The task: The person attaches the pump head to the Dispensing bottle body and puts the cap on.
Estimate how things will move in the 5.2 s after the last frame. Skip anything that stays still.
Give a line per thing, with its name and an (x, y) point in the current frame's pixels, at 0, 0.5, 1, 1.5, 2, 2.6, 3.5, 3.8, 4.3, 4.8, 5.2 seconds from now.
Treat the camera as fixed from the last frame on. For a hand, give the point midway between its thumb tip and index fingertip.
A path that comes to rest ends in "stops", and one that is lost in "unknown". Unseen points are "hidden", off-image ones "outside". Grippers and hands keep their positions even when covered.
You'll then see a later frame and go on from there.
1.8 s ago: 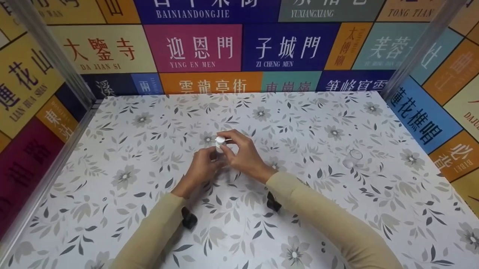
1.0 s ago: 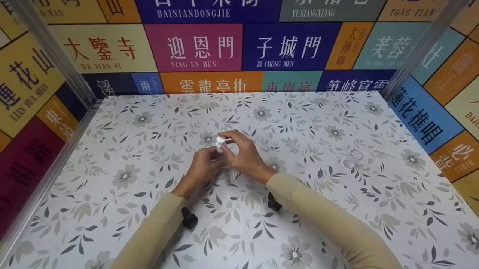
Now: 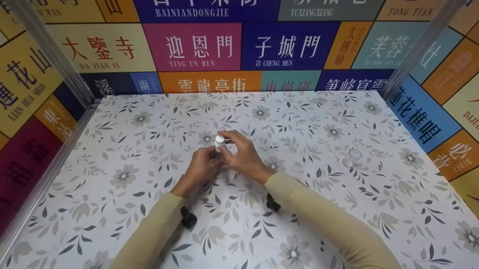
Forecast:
right hand: (223, 136) (223, 136) (223, 137) (223, 136) (223, 137) (223, 139) (223, 139) (223, 139) (234, 141) (262, 139) (279, 139)

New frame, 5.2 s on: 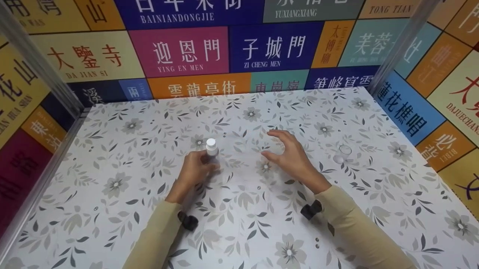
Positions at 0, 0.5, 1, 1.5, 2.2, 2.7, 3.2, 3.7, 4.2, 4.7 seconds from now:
right hand: (270, 139) (294, 135) (315, 134) (333, 137) (346, 140) (346, 145) stops

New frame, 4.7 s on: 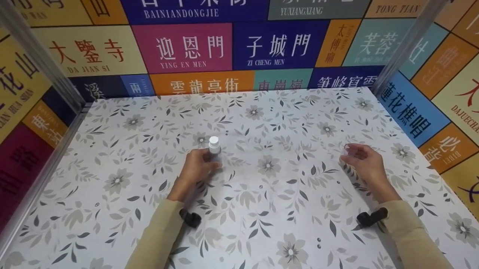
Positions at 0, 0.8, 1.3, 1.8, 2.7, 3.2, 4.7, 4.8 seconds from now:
clear plastic cap: (348, 151) (347, 144) (344, 139) (339, 135) (324, 130) (314, 128) (267, 126) (265, 125)
right hand: (347, 147) (347, 140) (345, 136) (340, 132) (326, 128) (315, 127) (269, 123) (266, 122)

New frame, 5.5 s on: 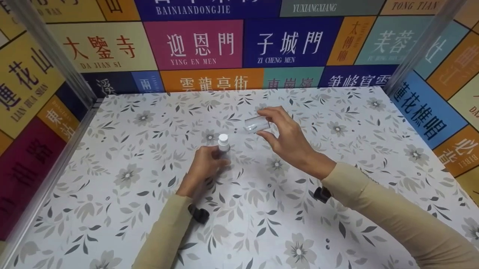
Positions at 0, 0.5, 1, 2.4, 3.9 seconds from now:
clear plastic cap: (257, 124) (244, 127) (237, 131) (225, 136) (223, 140)
right hand: (262, 120) (251, 123) (242, 125) (227, 130) (226, 136)

